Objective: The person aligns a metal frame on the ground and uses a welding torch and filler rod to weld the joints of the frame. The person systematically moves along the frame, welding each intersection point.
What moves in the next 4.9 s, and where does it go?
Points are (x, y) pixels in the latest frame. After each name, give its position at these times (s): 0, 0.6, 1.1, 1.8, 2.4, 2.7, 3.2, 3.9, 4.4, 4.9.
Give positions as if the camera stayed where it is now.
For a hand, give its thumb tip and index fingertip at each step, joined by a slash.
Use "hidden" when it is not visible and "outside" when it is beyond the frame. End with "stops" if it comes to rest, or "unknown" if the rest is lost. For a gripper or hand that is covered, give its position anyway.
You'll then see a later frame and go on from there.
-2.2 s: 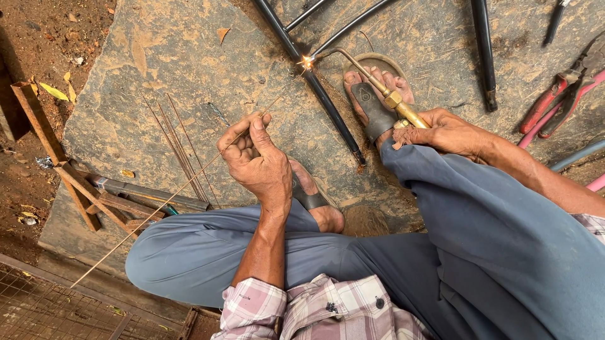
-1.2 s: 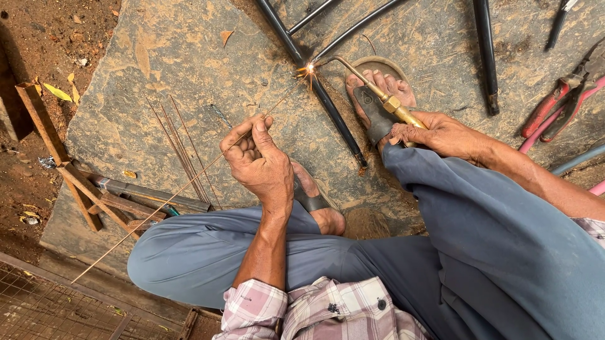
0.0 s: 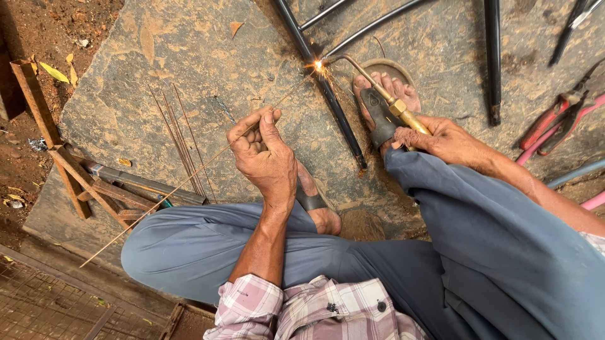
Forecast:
thin filler rod: (200, 169) (206, 169) (209, 169) (215, 171) (216, 172) (215, 172) (220, 172) (223, 170) (226, 166) (227, 165)
left hand: (269, 121)/(259, 118) (269, 118)/(260, 115) (271, 115)/(263, 113) (273, 116)/(268, 112) (273, 115)/(266, 111) (274, 116)/(269, 112) (275, 115)/(272, 112) (277, 112)/(274, 108) stops
right hand: (400, 137)/(395, 142) (402, 137)/(392, 130) (401, 136)/(395, 134) (400, 135)/(395, 138) stops

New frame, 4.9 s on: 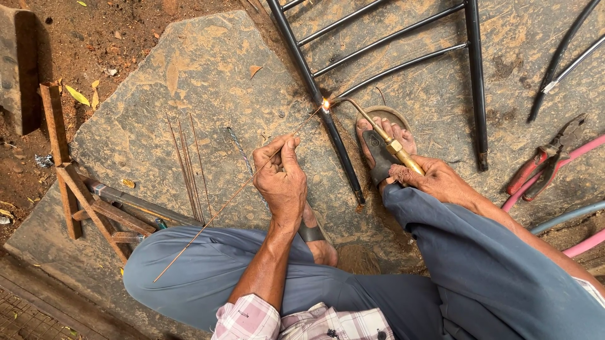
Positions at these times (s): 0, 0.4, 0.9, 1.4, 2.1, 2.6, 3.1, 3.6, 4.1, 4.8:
brass welding torch: (393, 146) (394, 147) (414, 144) (505, 154) (490, 142) stops
thin filler rod: (238, 192) (238, 192) (224, 205) (316, 102) (337, 65) stops
left hand: (290, 145)/(287, 140) (291, 145)/(288, 141) (287, 145)/(280, 143) (345, 92)/(332, 89) (403, 54)/(391, 54) stops
right hand: (395, 173)/(394, 179) (397, 173)/(393, 175) (410, 167)/(406, 166) (504, 165)/(524, 151) (493, 161)/(517, 141) (489, 159)/(514, 138) stops

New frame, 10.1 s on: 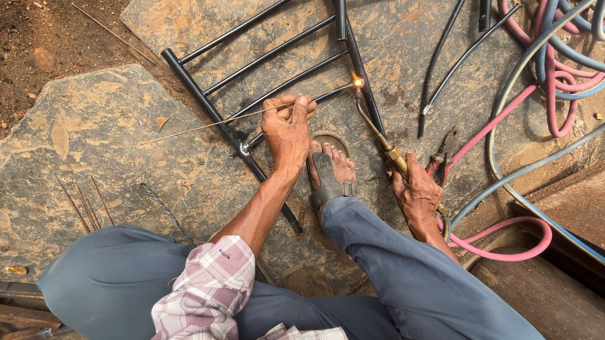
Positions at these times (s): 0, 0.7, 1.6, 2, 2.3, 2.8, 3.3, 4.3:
brass welding torch: (392, 155) (392, 153) (433, 154) (435, 137) (429, 129) (424, 129) stops
thin filler rod: (250, 114) (252, 114) (246, 111) (242, 103) (241, 101) (241, 101) (241, 101) (245, 104)
right hand: (396, 171)/(409, 152) (395, 171)/(409, 152) (428, 182)/(432, 173) (433, 165)/(444, 158) (427, 157)/(442, 161) (421, 157)/(436, 161) stops

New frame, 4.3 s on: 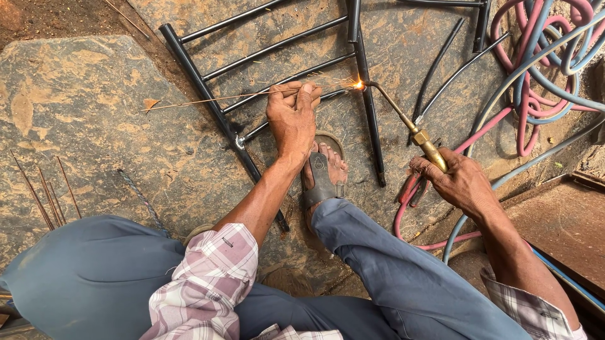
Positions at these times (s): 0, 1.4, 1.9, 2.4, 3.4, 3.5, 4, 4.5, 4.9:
brass welding torch: (420, 138) (419, 139) (419, 139) (418, 139) (389, 162) stops
thin filler rod: (249, 95) (251, 98) (251, 97) (250, 97) (269, 131) stops
left hand: (307, 87)/(300, 86) (310, 88)/(303, 86) (309, 86)/(302, 85) (308, 86)/(301, 85) (313, 114)/(304, 115) stops
right hand: (416, 163)/(426, 168) (414, 164)/(426, 169) (415, 165)/(424, 169) (415, 166)/(425, 168) (394, 179)/(407, 164) stops

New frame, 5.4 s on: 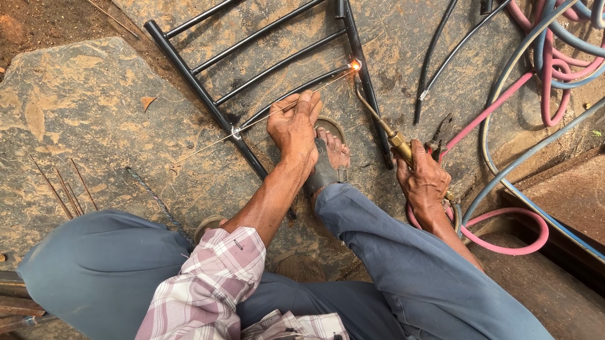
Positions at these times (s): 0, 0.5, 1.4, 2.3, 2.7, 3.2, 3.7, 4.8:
brass welding torch: (396, 140) (397, 140) (470, 138) (489, 149) (479, 150) (428, 163) (320, 146) (300, 151)
thin filler rod: (262, 119) (263, 118) hidden hidden (195, 24) (178, 68) (149, 139) (194, 222)
black tubular metal frame: (271, 50) (271, 50) (273, 50) (273, 48) (276, 46) (269, 57) (286, 75) (286, 75)
left hand: (308, 96)/(299, 97) (309, 96)/(299, 96) (329, 16)/(327, 15) outside (197, 15)/(192, 10) (167, 14)/(172, 25) (183, 149)/(177, 134) (221, 164)/(216, 157)
right hand: (399, 157)/(412, 140) (400, 158)/(413, 140) (461, 150)/(468, 142) (469, 162)/(481, 160) (461, 162)/(472, 159) (415, 189)/(430, 179) (333, 167)/(321, 169) (309, 176)/(303, 177)

